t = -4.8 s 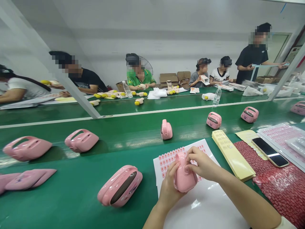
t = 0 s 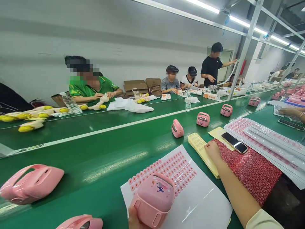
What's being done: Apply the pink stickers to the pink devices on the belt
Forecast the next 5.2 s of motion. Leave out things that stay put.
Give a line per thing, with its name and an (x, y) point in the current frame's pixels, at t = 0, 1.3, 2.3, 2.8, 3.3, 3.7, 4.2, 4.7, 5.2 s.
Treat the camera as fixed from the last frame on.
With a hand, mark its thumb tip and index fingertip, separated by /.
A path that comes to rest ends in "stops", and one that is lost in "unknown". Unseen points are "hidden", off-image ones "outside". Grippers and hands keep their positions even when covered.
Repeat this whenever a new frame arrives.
pink toy device with handle: (153, 200) (154, 195) outside outside outside (125, 218) (156, 195) stops
right hand: (206, 146)/(206, 148) (156, 194)/(161, 195) (163, 184)/(162, 191) (161, 181)/(167, 187) (158, 190)/(164, 187) (161, 183)/(165, 177) (164, 188)/(164, 187) (161, 198)/(161, 188) (163, 192)/(162, 189)

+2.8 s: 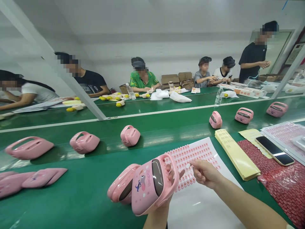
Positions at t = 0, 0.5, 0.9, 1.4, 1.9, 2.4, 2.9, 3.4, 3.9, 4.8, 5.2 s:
pink toy device with handle: (154, 185) (155, 184) (160, 179) (182, 173) (183, 174) (182, 173) (179, 172) (168, 170) (164, 164) (166, 167) (168, 168)
left hand: (145, 170)/(160, 164) (144, 171)/(159, 164) (147, 170)/(159, 163) (175, 167)/(173, 160) (179, 167)/(175, 162) (177, 167)/(175, 163) (166, 164)/(173, 158) (154, 168)/(161, 158) (147, 170)/(158, 157) (156, 171)/(166, 156) (158, 170)/(169, 161)
right hand: (189, 162)/(194, 169) (186, 169)/(191, 168) (189, 164)/(192, 161) (192, 169)/(191, 168) (188, 175)/(189, 168) (190, 172)/(189, 170) (226, 139)/(228, 135) (223, 145)/(220, 141) (188, 145)/(187, 147) (173, 166)/(172, 161) (168, 165)/(170, 155)

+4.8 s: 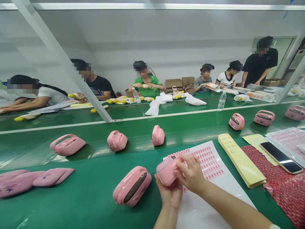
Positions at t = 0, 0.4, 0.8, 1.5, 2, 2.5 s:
pink toy device with handle: (170, 170) (171, 171) (173, 170) (190, 173) (192, 175) (194, 176)
left hand: (159, 174)/(170, 159) (161, 173)/(173, 164) (158, 173)/(173, 162) (196, 185)/(183, 166) (197, 189)/(186, 169) (197, 192)/(188, 169)
right hand: (176, 170)/(176, 164) (172, 169)/(174, 159) (190, 146)/(186, 146) (189, 164)/(192, 163) (191, 169)/(195, 170) (193, 175)/(191, 154)

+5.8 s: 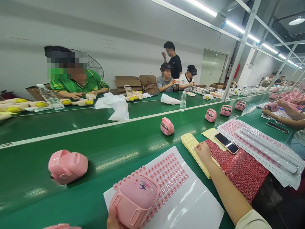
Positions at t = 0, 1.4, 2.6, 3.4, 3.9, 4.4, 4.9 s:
pink toy device with handle: hidden (140, 199) (131, 199) (107, 206) (111, 206) (113, 206) (112, 208)
right hand: (196, 147)/(196, 150) (158, 178)/(163, 179) (200, 137)/(202, 140) (147, 167)/(143, 167) (123, 196)/(128, 198) (126, 199)/(126, 198) (123, 199)/(123, 179)

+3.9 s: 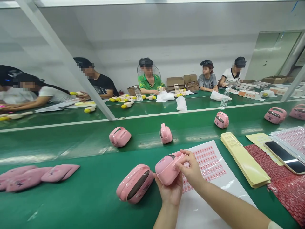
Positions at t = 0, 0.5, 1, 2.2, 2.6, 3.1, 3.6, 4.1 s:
pink toy device with handle: (170, 168) (171, 168) (170, 169) (197, 174) (197, 175) (196, 175) (201, 180) (206, 129)
left hand: (157, 173)/(168, 158) (159, 174)/(172, 157) (159, 174)/(170, 158) (201, 190)/(186, 166) (201, 190)/(189, 167) (201, 191)/(188, 167) (204, 200)/(191, 173) (200, 185)/(199, 170)
right hand: (175, 166)/(177, 169) (177, 168)/(176, 168) (175, 167)/(175, 154) (190, 167)/(192, 170) (194, 169)/(193, 171) (197, 180)/(189, 165) (196, 160)/(192, 156) (209, 125)/(211, 125)

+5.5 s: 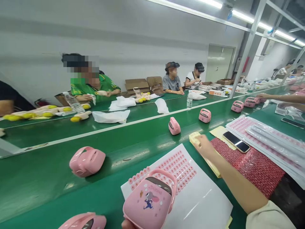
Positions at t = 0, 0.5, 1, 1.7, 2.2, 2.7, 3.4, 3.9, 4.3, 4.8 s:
pink toy device with handle: hidden (156, 197) (149, 199) (137, 204) (132, 207) (129, 209) (124, 208) (93, 228) (105, 211) (114, 206)
right hand: (194, 147)/(193, 143) (208, 140)/(207, 142) (206, 140)/(207, 142) (153, 190)/(158, 190) (155, 188)/(158, 190) (164, 185)/(164, 190) (204, 141)/(204, 141) (150, 166)/(148, 167) (139, 183)/(144, 186) (141, 183)/(143, 188)

